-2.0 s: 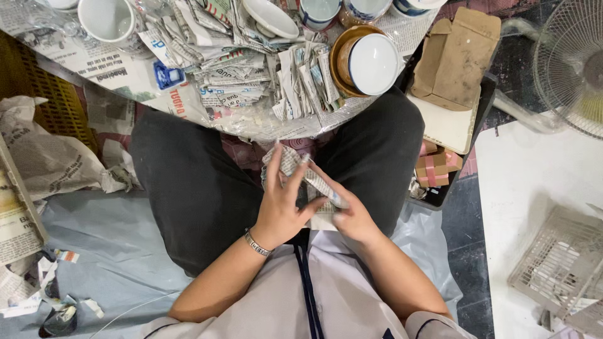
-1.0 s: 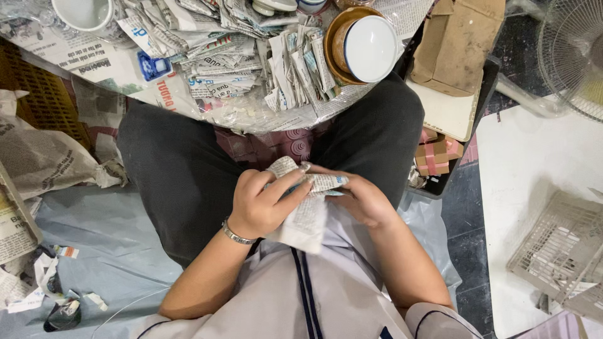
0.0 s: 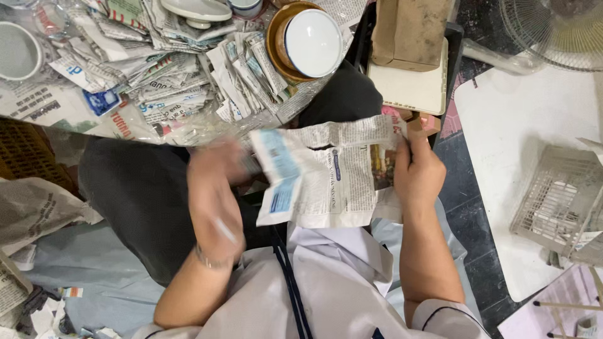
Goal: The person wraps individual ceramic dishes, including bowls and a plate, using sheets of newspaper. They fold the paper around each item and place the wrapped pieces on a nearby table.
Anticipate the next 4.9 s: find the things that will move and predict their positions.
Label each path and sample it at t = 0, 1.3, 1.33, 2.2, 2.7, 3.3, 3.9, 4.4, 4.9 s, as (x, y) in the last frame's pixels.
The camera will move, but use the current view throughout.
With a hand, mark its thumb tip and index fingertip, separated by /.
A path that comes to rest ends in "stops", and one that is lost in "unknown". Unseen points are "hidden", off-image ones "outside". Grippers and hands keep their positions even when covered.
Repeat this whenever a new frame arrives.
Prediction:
newspaper sheet with light blue panel: (328, 174) (315, 163) (315, 161) (345, 162) (340, 166) (367, 158) (369, 172) (346, 167) (342, 163)
small white dish with blue rim: (313, 42) (313, 48) (313, 48) (334, 212) (356, 181) (357, 188) (355, 183) (347, 183) (338, 183)
left hand: (240, 212)/(253, 157) (365, 215)/(377, 171) (365, 216)/(378, 171) (368, 203)/(371, 175) (343, 229)/(335, 162) (342, 219)/(352, 190) (342, 212)/(354, 178) (332, 198)/(340, 178) (326, 210)/(332, 151)
right hand: (403, 141)/(409, 127) (298, 94)/(317, 36) (298, 93)/(316, 37) (351, 233)/(337, 227) (359, 204)/(341, 188) (391, 181)/(404, 157) (430, 195)/(417, 186) (351, 219)/(357, 195) (360, 225)/(344, 191)

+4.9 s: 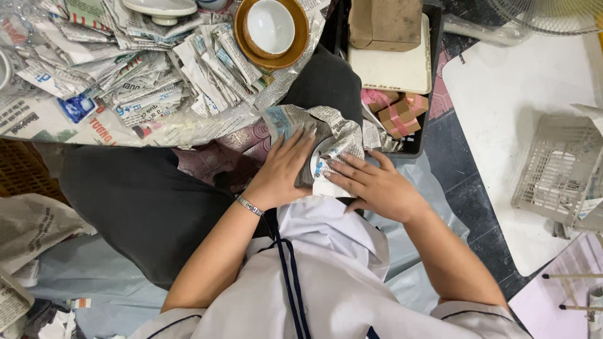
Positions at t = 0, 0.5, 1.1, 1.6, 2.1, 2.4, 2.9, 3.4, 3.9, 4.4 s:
newspaper sheet with light blue panel: (325, 146) (305, 144) (314, 134) (311, 130) (325, 150) (320, 152) (312, 151) (320, 141) (320, 144) (345, 145)
small white dish with blue rim: (320, 164) hidden hidden (329, 152) hidden hidden hidden hidden hidden hidden
left hand: (315, 195)/(312, 134) (326, 224)/(335, 191) (318, 187)/(331, 176) (321, 199)/(332, 177) (322, 189)/(331, 175) (323, 187)/(328, 176) (318, 189)/(322, 182) (308, 177)/(318, 165) (326, 172)/(316, 137) (340, 178)/(343, 144)
right hand: (350, 206)/(330, 173) (347, 188)/(335, 175) (337, 165)/(377, 126) (341, 167)/(375, 136) (352, 159)/(354, 133) (348, 158)/(347, 140) (339, 178)/(331, 154) (348, 158)/(365, 134) (346, 161)/(378, 134) (348, 163)/(378, 135)

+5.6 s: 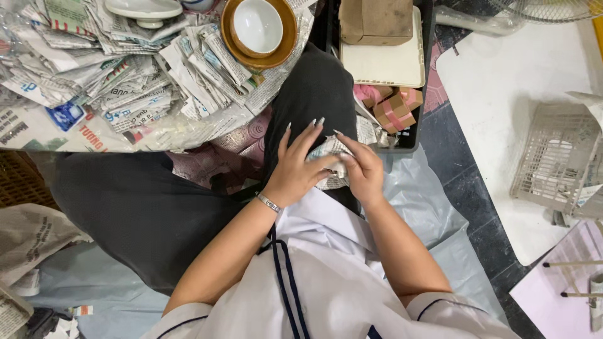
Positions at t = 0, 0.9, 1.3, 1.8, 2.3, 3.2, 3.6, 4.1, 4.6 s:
newspaper sheet with light blue panel: (332, 160) (331, 174) (317, 154) (290, 178) (270, 164) (255, 149) (247, 136) (215, 146) (202, 144)
left hand: (330, 175)/(335, 155) (323, 163)/(333, 154) (302, 147)/(301, 118) (301, 205)/(294, 183) (247, 159)/(257, 163) (223, 133)/(228, 134) (216, 131)/(221, 129) (184, 147)/(187, 142) (175, 161)/(165, 131)
right hand: (342, 156)/(342, 136) (346, 162)/(344, 159) (339, 140)/(334, 133) (301, 150)/(290, 150) (294, 157)/(278, 144) (276, 137)/(280, 154) (272, 123)/(265, 115) (225, 134)/(223, 125) (223, 118)/(218, 117)

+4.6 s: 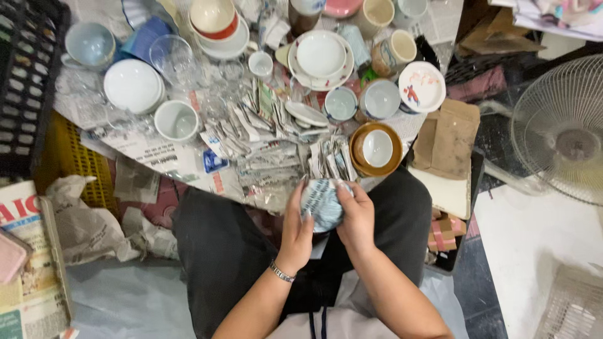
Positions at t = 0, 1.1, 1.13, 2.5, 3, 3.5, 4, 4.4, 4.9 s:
newspaper sheet with light blue panel: (322, 203) (320, 176) (323, 168) (211, 5) outside (204, 5) outside stops
left hand: (309, 213)/(298, 186) (292, 192)/(291, 164) (289, 186)/(290, 159) (260, 144)/(260, 130) (274, 143)/(274, 133) (276, 139)/(277, 132) (272, 143)/(269, 127) (246, 138)/(244, 126) (286, 143)/(287, 121)
right hand: (342, 188)/(335, 185) (349, 154)/(335, 149) (353, 147)/(340, 141) outside outside outside outside (320, 106)/(313, 81) (326, 134)/(331, 109)

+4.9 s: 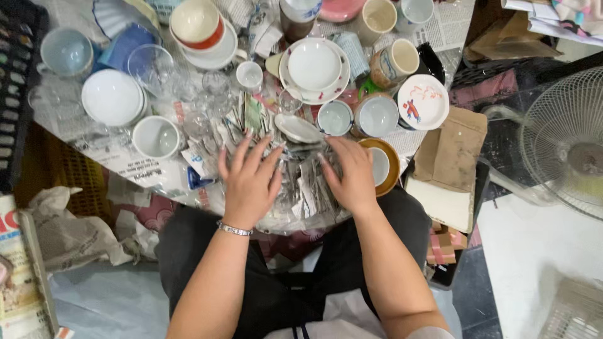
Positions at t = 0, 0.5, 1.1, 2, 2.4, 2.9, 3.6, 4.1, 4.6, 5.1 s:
white ceramic lid: (299, 129) (303, 134) (314, 133) (322, 136) (323, 134) (329, 135) (305, 145) stops
newspaper sheet with blue headline: hidden hidden hidden hidden hidden hidden (262, 155) (309, 209) (295, 230) (282, 240)
left hand: (279, 170)/(281, 148) (285, 160)/(280, 146) (290, 156)/(282, 131) (296, 163)/(297, 146) (303, 162)/(296, 153) (303, 159)/(303, 155) (239, 155)/(237, 142) (300, 222)/(296, 202) (273, 234)/(281, 227) (270, 237)/(276, 230)
right hand: (322, 162)/(328, 136) (317, 155)/(313, 144) (328, 147)/(328, 141) (339, 150)/(339, 143) (340, 149)/(341, 142) (348, 151)/(348, 145) (311, 170)/(305, 160) (322, 215)/(321, 219) (327, 232)/(327, 240) (289, 271)/(299, 231)

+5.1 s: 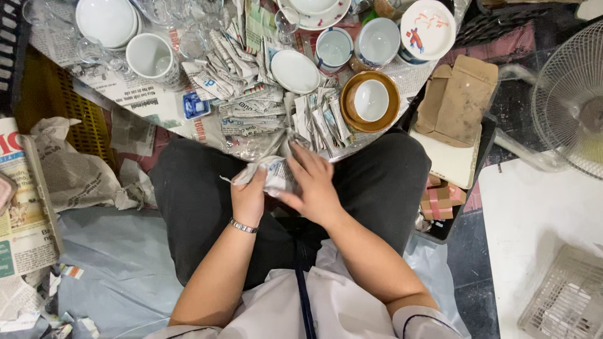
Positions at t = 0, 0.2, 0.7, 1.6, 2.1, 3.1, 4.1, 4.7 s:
newspaper sheet with blue headline: (271, 169) (271, 164) (285, 146) (347, 175) (377, 211) (363, 193) (362, 191) (373, 164)
white patterned mug: (153, 58) (153, 58) (153, 58) (153, 58) (153, 58) (153, 58) (147, 62) (383, 216)
left hand: (261, 169)/(268, 165) (250, 166)/(264, 173) (253, 160)/(254, 150) (335, 232)/(346, 209) (392, 212)/(400, 197) (353, 235)/(366, 212) (165, 85)/(150, 81) (355, 232)/(345, 225)
right hand: (276, 196)/(286, 155) (269, 198)/(288, 148) (319, 153)/(313, 157) (407, 173)/(398, 165) (423, 188)/(415, 182) (369, 208)/(385, 170) (360, 199)/(382, 164) (370, 186)/(388, 157)

